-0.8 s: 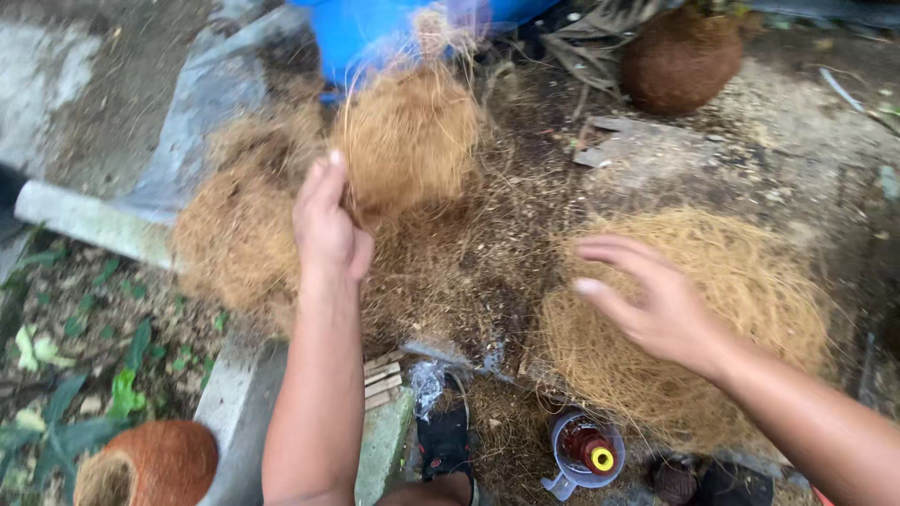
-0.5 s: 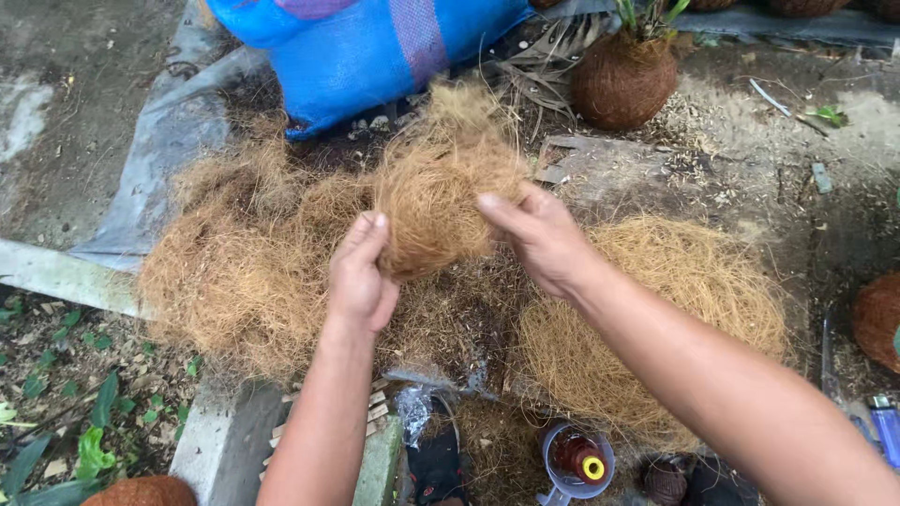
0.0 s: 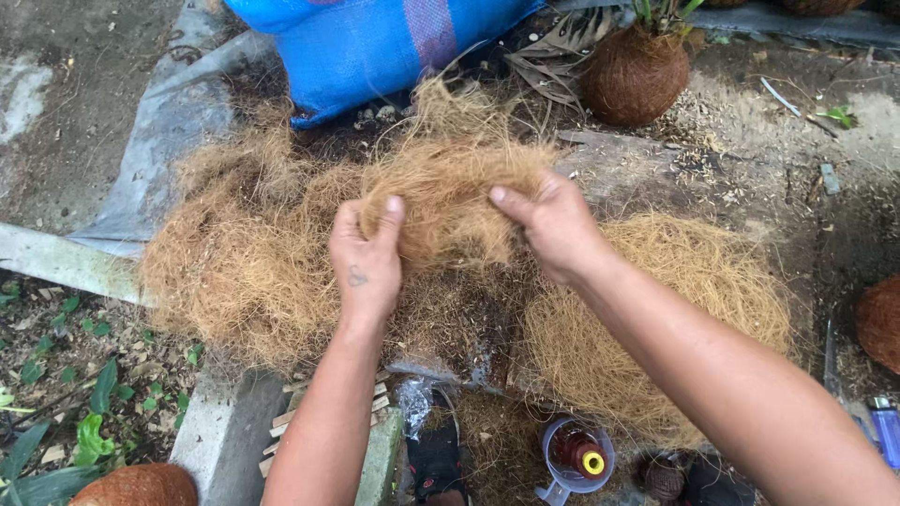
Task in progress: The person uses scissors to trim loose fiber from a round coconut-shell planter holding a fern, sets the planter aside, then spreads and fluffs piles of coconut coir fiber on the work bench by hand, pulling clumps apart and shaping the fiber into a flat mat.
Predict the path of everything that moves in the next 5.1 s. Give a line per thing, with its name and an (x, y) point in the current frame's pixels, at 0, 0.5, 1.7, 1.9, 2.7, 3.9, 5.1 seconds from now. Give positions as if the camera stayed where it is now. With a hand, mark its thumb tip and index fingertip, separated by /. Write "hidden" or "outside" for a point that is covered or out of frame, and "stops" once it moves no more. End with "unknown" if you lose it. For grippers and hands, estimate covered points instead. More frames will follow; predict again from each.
clump of coconut coir fiber: (450, 190) (580, 176) (874, 222) (848, 233) (705, 280) (704, 231) (622, 269)
left hand: (402, 203)/(395, 214) (268, 187)/(258, 202) (523, 225)/(532, 215) (491, 183)/(515, 180) (661, 277)/(662, 265) (685, 239)/(677, 231) (591, 256)/(581, 264)
right hand: (493, 193)/(488, 176) (613, 162)/(606, 156) (888, 234)/(896, 197) (879, 240)/(881, 206) (735, 290)/(722, 257) (763, 250)/(744, 243) (656, 247)/(666, 223)

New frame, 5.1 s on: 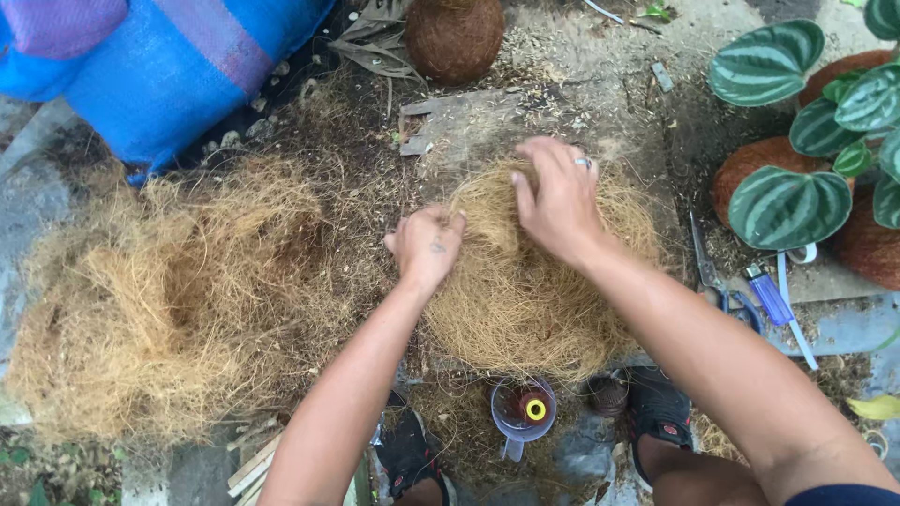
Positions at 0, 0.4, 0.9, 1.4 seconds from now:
left hand: (463, 207)/(460, 217) (458, 210)/(452, 212) (532, 276)/(494, 197) (528, 293)/(481, 202)
right hand: (511, 180)/(512, 154) (474, 263)/(467, 215) (509, 241)/(496, 210) (509, 263)/(505, 207)

